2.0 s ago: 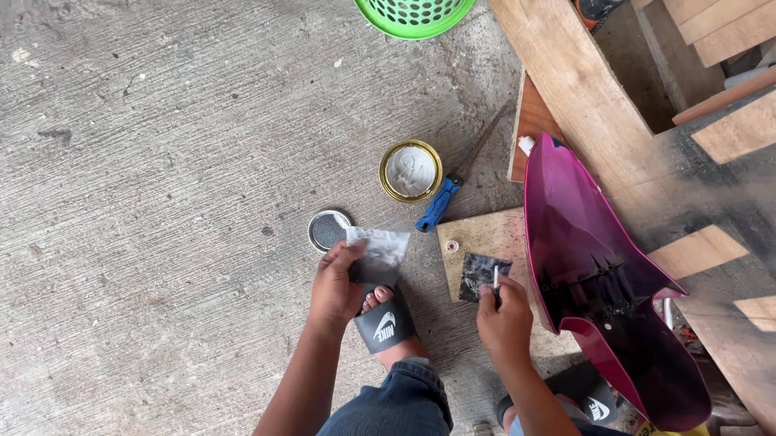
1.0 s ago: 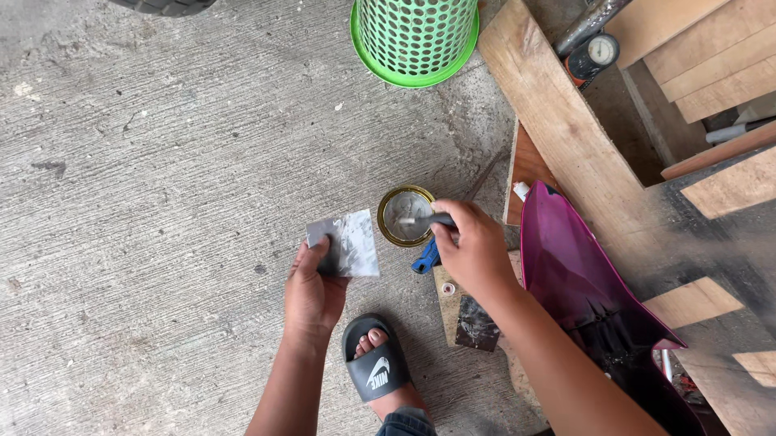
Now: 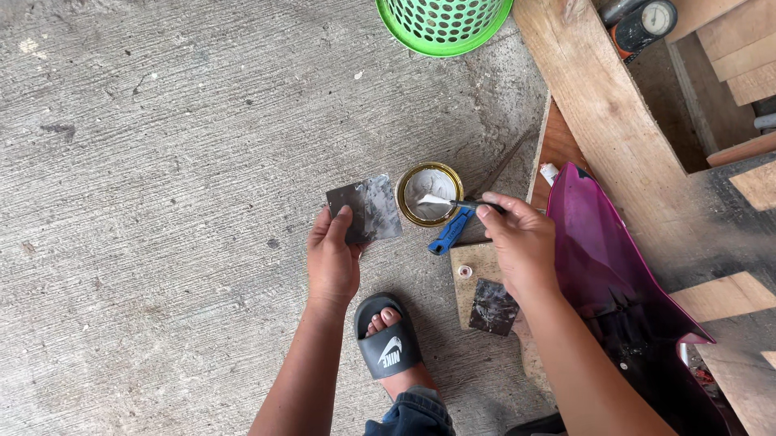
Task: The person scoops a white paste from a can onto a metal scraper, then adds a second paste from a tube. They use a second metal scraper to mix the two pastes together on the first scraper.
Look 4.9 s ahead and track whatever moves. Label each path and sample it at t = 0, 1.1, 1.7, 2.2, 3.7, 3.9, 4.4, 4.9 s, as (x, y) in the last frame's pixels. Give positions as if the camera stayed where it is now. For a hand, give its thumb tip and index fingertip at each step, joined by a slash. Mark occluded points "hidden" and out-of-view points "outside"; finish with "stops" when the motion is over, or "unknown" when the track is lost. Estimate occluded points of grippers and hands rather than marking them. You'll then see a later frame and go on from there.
large metal scraper with white paste: (364, 210) (404, 201) (414, 218) (403, 225) (359, 208) (369, 202) (408, 210) (406, 219)
small black-handled knife: (461, 202) (461, 212) (463, 225) (453, 228) (460, 203) (481, 192) (462, 209) (458, 219)
left hand: (348, 209)/(352, 204) (387, 199)/(389, 189) (394, 209)/(395, 197) (382, 213)/(386, 201) (345, 212)/(342, 207) (356, 201)/(358, 191) (389, 205)/(393, 195) (386, 212)/(388, 203)
right hand: (480, 209)/(487, 195) (492, 210)/(497, 197) (494, 230)/(496, 220) (479, 237)/(474, 246) (485, 213)/(491, 199) (511, 201)/(516, 182) (496, 208)/(494, 197) (487, 233)/(481, 237)

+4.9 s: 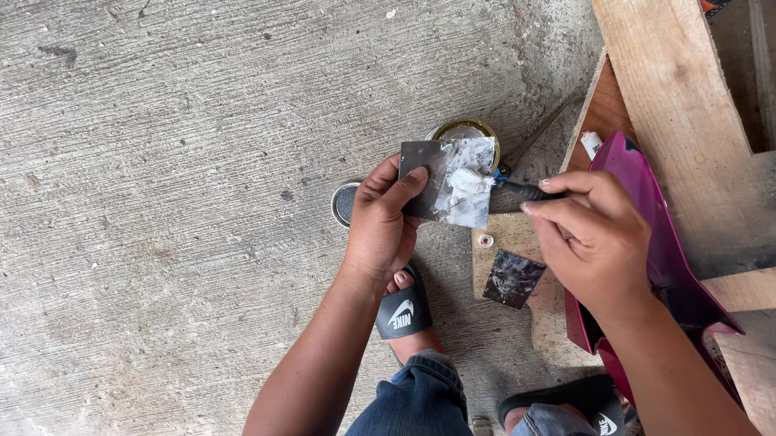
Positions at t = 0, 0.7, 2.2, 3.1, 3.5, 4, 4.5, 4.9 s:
large metal scraper with white paste: (446, 180) (457, 197) (359, 202) (308, 231) (314, 236) (369, 241) (339, 201) (346, 194)
small black-handled knife: (506, 185) (520, 203) (524, 248) (535, 242) stops
round metal can lid: (348, 203) (348, 203) (348, 203) (348, 203) (353, 209) (442, 204) (466, 143) (451, 150)
left hand: (425, 171)/(427, 162) (434, 183)/(439, 169) (338, 204)/(341, 195) (286, 214)/(292, 213) (298, 212)/(303, 215) (354, 204)/(366, 214) (310, 203)/(317, 203) (317, 195)/(325, 195)
right hand: (537, 203)/(530, 207) (531, 233)/(528, 210) (535, 263)/(538, 255) (386, 230)/(388, 215) (395, 216)/(393, 211) (502, 216)/(502, 204) (478, 183)/(469, 181) (454, 154)/(458, 107)

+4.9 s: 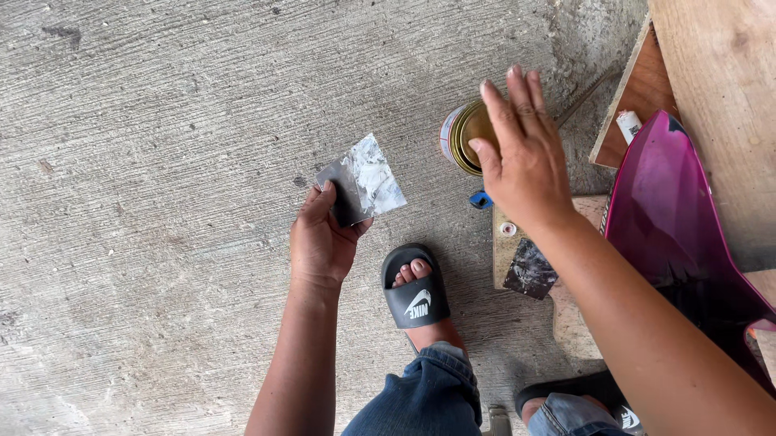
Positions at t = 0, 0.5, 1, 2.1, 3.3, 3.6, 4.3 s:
large metal scraper with white paste: (360, 182) (366, 189) (400, 201) (404, 220) (557, 158) hidden outside
round metal can lid: (481, 134) (483, 137) (505, 143) stops
white hardener tube: (629, 125) (629, 125) (629, 125) hidden outside hidden hidden
left hand: (329, 182)/(338, 182) (336, 188)/(345, 190) (369, 196)/(379, 198) (377, 213)/(383, 210) (494, 131)/(514, 109) unknown
right hand: (478, 138)/(485, 84) (467, 166)/(499, 97) (537, 266)/(536, 272) (635, 122)/(639, 123) outside unknown

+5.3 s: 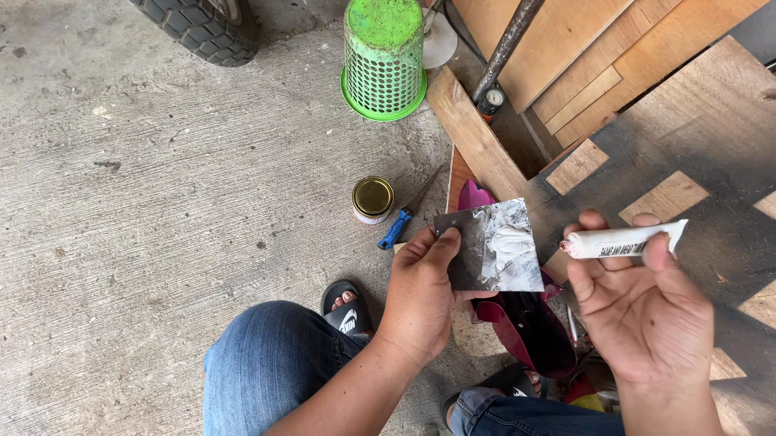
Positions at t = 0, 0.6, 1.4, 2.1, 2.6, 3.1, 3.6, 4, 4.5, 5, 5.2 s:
white hardener tube: (623, 241) (603, 247) (609, 255) (606, 257) (607, 262) (601, 263) (596, 267) stops
left hand: (455, 230)/(473, 228) (455, 230)/(470, 223) (454, 229)/(465, 227) (458, 231)/(471, 232) (459, 234)/(469, 252) (464, 236)/(470, 260) (465, 237)/(483, 252) (466, 238)/(482, 249) (465, 239)/(475, 259) (466, 240)/(481, 247) (463, 238)/(482, 247)
right hand: (659, 237)/(639, 223) (626, 246)/(604, 224) (615, 251)/(601, 238) (593, 252)/(591, 242) (589, 255)/(591, 244) (587, 251)/(583, 249) (580, 255)/(578, 246) stops

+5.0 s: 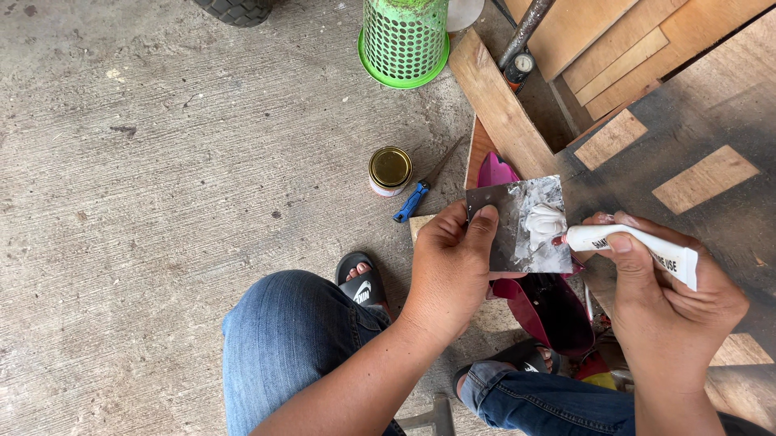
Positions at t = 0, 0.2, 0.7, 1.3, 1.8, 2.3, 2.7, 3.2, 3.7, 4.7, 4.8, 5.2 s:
large metal scraper with white paste: (519, 226) (518, 226) (517, 229) (518, 232) (519, 233) (515, 233) (512, 225) (495, 187) (405, 169) (368, 170) (371, 168) (386, 164)
white hardener tube: (630, 246) (629, 246) (624, 249) (625, 249) (623, 250) (621, 252) (601, 252) (538, 234) (428, 238) (396, 248) (400, 249) (418, 246)
left hand: (491, 211)/(506, 219) (488, 209)/(508, 219) (488, 210)/(500, 227) (488, 211)/(494, 234) (491, 212)/(487, 237) (489, 210)/(500, 228) (481, 206)/(498, 206) (456, 183)/(468, 177) (375, 187)/(386, 177) (339, 189)/(349, 202) (343, 190)/(352, 201) (355, 186)/(368, 188)
right hand: (618, 231)/(620, 222) (616, 231)/(618, 222) (609, 235)/(615, 226) (613, 233)/(618, 225) (611, 237)/(617, 227) (610, 237)/(612, 227) (608, 238)/(587, 226) (534, 227)/(550, 213) (443, 235)/(424, 227) (427, 245)/(423, 246) (426, 244)/(431, 251) (442, 196)/(439, 183)

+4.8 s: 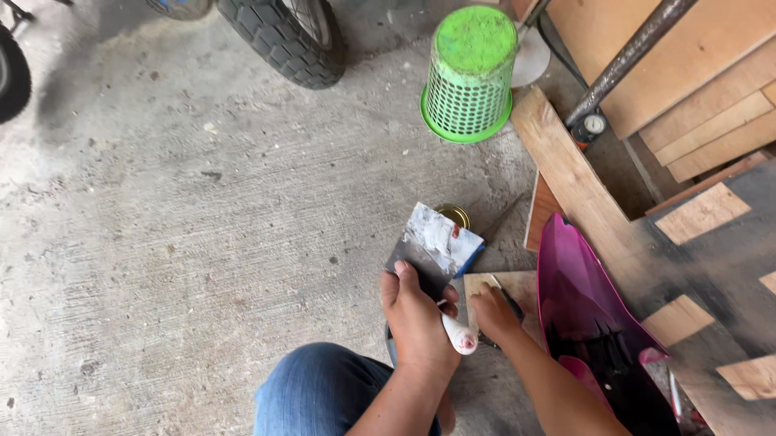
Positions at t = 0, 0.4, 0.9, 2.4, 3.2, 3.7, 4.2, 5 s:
large metal scraper with white paste: (432, 248) (448, 246) (465, 248) (451, 252) (436, 239) (441, 243) (427, 258) (489, 245)
white hardener tube: (457, 333) (479, 328) (504, 321) (516, 341) (498, 334) (509, 265) (488, 266) (488, 266)
small white tube cap: hidden (500, 270) (543, 366) (523, 387) (516, 356) (493, 297) (484, 274) (484, 274)
small dark metal scraper: (489, 338) (489, 338) (489, 338) (489, 338) (489, 338) (489, 338) (499, 307) (592, 322)
left hand: (403, 267)/(412, 281) (415, 264)/(428, 269) (431, 260)/(444, 271) (420, 261)/(436, 272) (404, 254)/(418, 279) (403, 256)/(416, 250) (388, 269)/(398, 262) (447, 240)/(469, 232)
right hand: (481, 304)/(485, 313) (502, 266)/(499, 250) (552, 381)/(550, 343) (533, 392)/(551, 393) (489, 360)/(482, 337) (506, 274)/(505, 269) (488, 321)/(498, 304) (604, 291)/(596, 291)

